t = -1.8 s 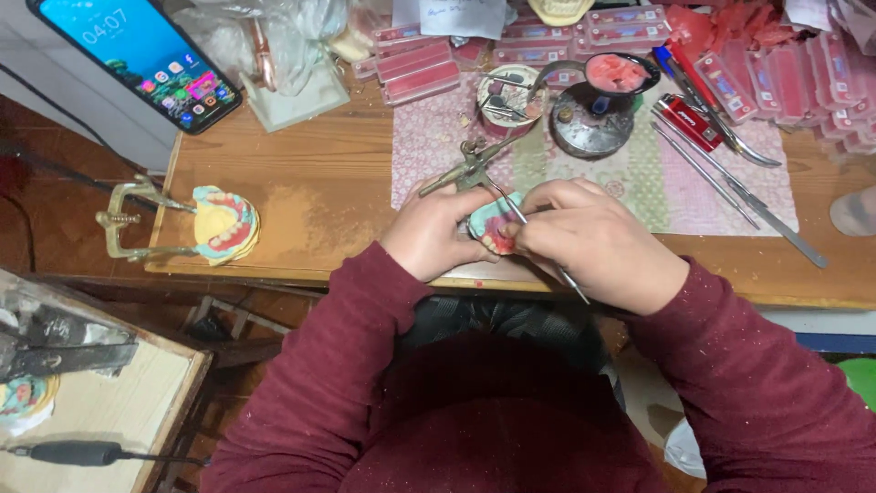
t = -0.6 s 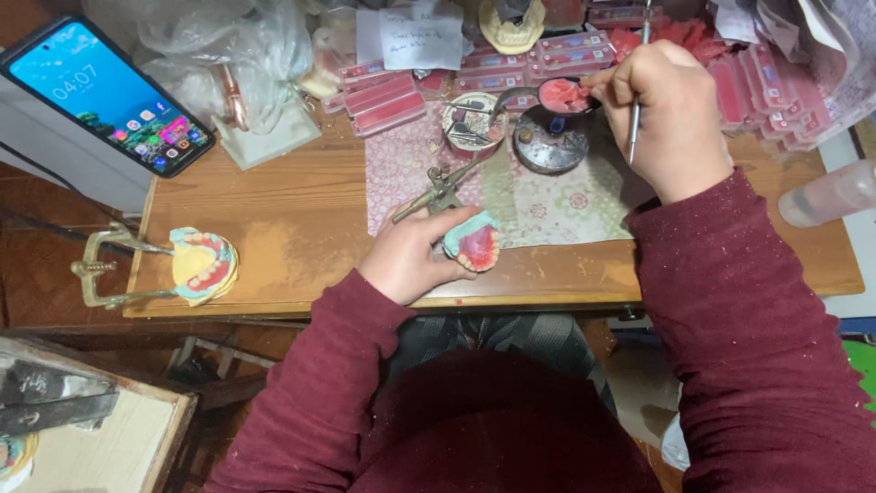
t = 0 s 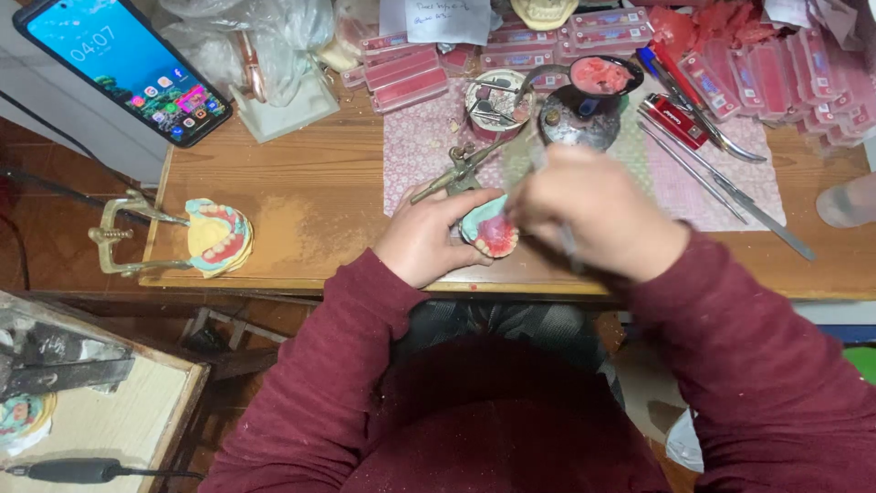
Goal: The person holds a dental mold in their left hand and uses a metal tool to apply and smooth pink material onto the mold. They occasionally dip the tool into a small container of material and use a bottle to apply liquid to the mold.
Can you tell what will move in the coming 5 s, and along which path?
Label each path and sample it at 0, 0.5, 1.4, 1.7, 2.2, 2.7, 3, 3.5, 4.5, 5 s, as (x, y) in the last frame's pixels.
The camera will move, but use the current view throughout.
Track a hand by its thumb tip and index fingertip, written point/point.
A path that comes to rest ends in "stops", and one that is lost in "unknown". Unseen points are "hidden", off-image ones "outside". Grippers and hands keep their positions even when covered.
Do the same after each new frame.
teal and pink dental mold on articulator: (489, 227) (489, 228) (444, 170) (440, 171) (452, 185) (433, 176) (423, 170) (470, 138) (496, 168) (499, 166)
metal wax spatula: (556, 212) (544, 204) (591, 237) (494, 279) (706, 61) (763, 84) (702, 148) (690, 170) (665, 171) (665, 171)
translucent plastic bottle with nozzle: (849, 203) (849, 203) (849, 203) (849, 203) (849, 203) (849, 203) (849, 203) (849, 203) (597, 220) (571, 216)
left hand: (485, 261)/(495, 190) (485, 261)/(491, 192) (465, 212)/(434, 141) (463, 211)/(434, 138) (467, 225)/(443, 149) (457, 218)/(432, 146) (454, 214)/(427, 145) (506, 186)/(474, 106) (503, 194)/(495, 123) (506, 191)/(496, 122)
right hand: (516, 209)/(541, 210) (506, 223)/(519, 206) (534, 233)/(568, 231) (482, 313)/(482, 302) (658, 50)/(695, 77) (718, 129)/(737, 84) (688, 163)/(711, 143) (672, 173)/(682, 163) (527, 273)/(568, 208) (519, 271)/(554, 214)

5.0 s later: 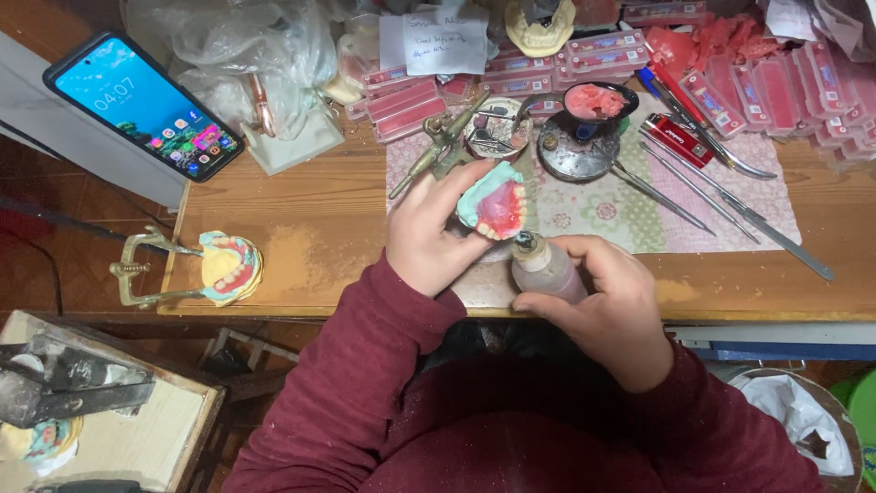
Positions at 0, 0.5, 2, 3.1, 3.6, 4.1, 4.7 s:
teal and pink dental mold on articulator: (493, 201) (493, 201) (500, 212) (496, 220) (486, 212) (489, 208) (483, 203)
translucent plastic bottle with nozzle: (547, 271) (557, 268) (574, 234) (566, 260) (533, 274) (531, 279) (831, 209)
left hand: (501, 225)/(487, 161) (502, 225)/(489, 162) (502, 244)/(493, 177) (511, 244)/(494, 183) (502, 236)/(481, 175) stops
right hand: (518, 302)/(551, 245) (530, 293)/(561, 241) (544, 266)/(577, 213) (541, 292)/(573, 236) (507, 309)/(538, 250) (505, 314)/(538, 257) (781, 223)/(848, 201)

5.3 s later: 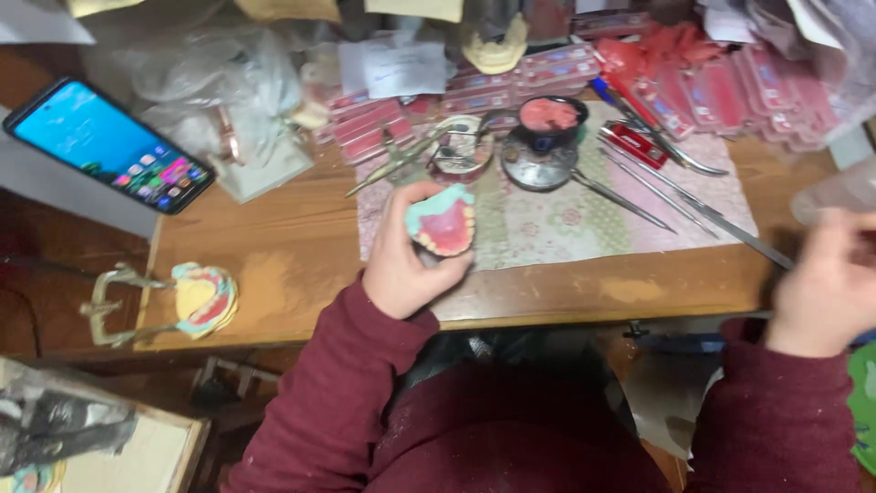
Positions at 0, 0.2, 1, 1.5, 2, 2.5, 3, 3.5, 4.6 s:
teal and pink dental mold on articulator: (441, 220) (444, 233) (451, 215) (480, 201) (481, 209) (479, 217) stops
metal wax spatula: (621, 201) (621, 207) (630, 161) (648, 163) (647, 162) (647, 162) (639, 162) stops
left hand: (464, 249)/(435, 190) (477, 268)/(441, 202) (460, 233)/(440, 173) (497, 222)/(482, 163) (493, 233)/(491, 169) (493, 247)/(487, 185) (494, 245)/(483, 183) stops
right hand: (826, 220)/(834, 225) (639, 217)/(648, 220) (613, 155)/(600, 144) (652, 146)/(618, 143) (653, 146)/(626, 145) (653, 146)/(626, 145) (645, 148)/(620, 145) stops

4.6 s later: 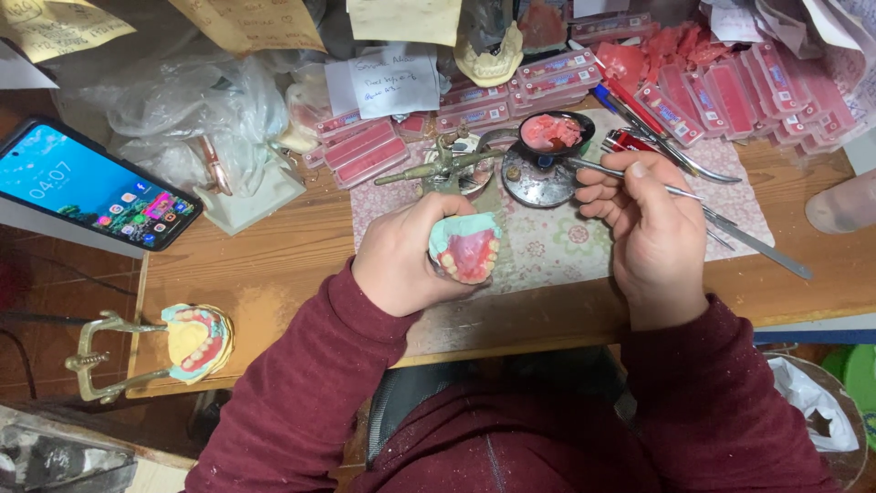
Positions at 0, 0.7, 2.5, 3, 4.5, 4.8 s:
metal wax spatula: (632, 178) (632, 178) (629, 180) (631, 184) (579, 262) (572, 273)
right hand: (641, 164)/(612, 163) (638, 167)/(611, 162) (636, 167)/(611, 164) (638, 170)/(615, 171) (590, 265)/(558, 262) (573, 274)/(544, 267)

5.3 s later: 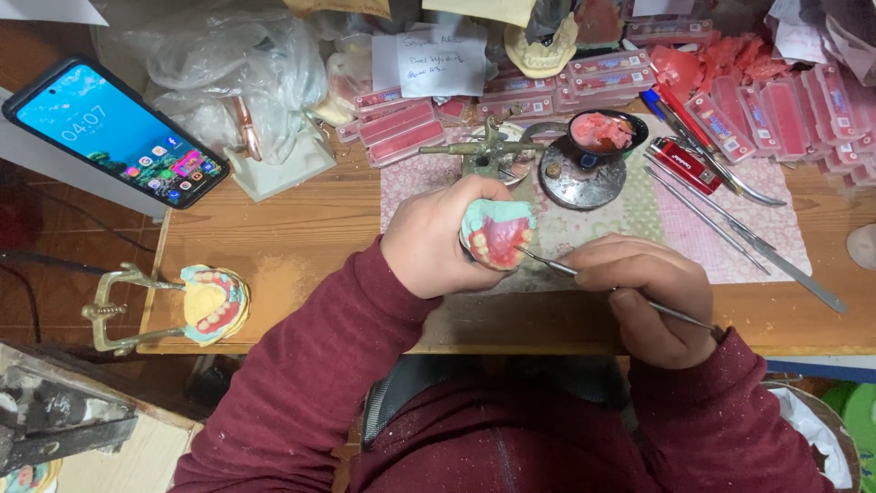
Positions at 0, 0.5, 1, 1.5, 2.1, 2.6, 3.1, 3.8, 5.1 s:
metal wax spatula: (620, 290) (620, 277) (618, 262) (716, 173) (632, 247) (631, 258) (629, 285) (642, 283) (674, 255)
right hand: (614, 288)/(589, 279) (630, 282)/(596, 269) (624, 259)/(599, 255) (728, 153)/(688, 155) (654, 236)/(621, 243) (635, 254)/(605, 254) (621, 280)/(602, 271) (649, 282)/(623, 273) (670, 255)/(642, 240)

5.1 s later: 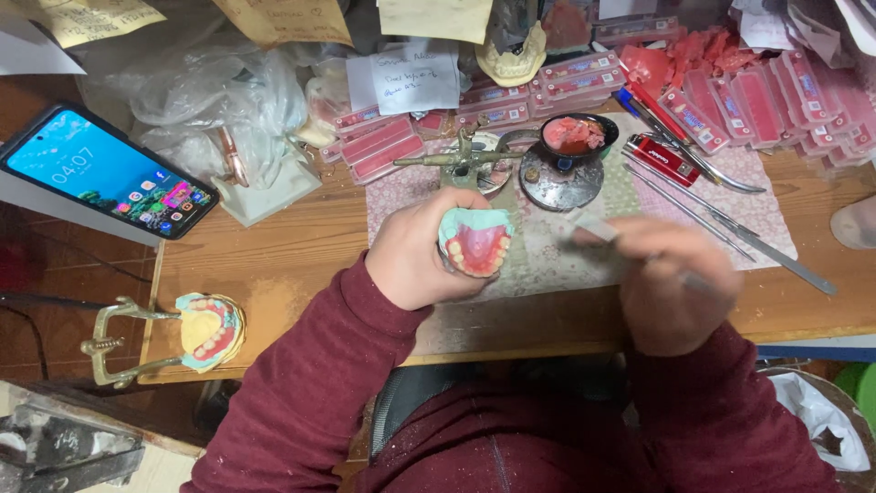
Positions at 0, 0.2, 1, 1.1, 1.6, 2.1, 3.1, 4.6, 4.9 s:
metal wax spatula: (646, 255) (677, 174) (609, 240) (603, 250) (593, 264) (598, 271) (588, 263) (590, 258) (598, 254)
right hand: (642, 255)/(615, 242) (702, 162)/(661, 166) (632, 229)/(600, 238) (619, 241)/(590, 246) (599, 259)/(575, 255) (601, 274)/(577, 265) (593, 263)/(573, 257) (592, 258)/(566, 257) (605, 255)/(578, 253)

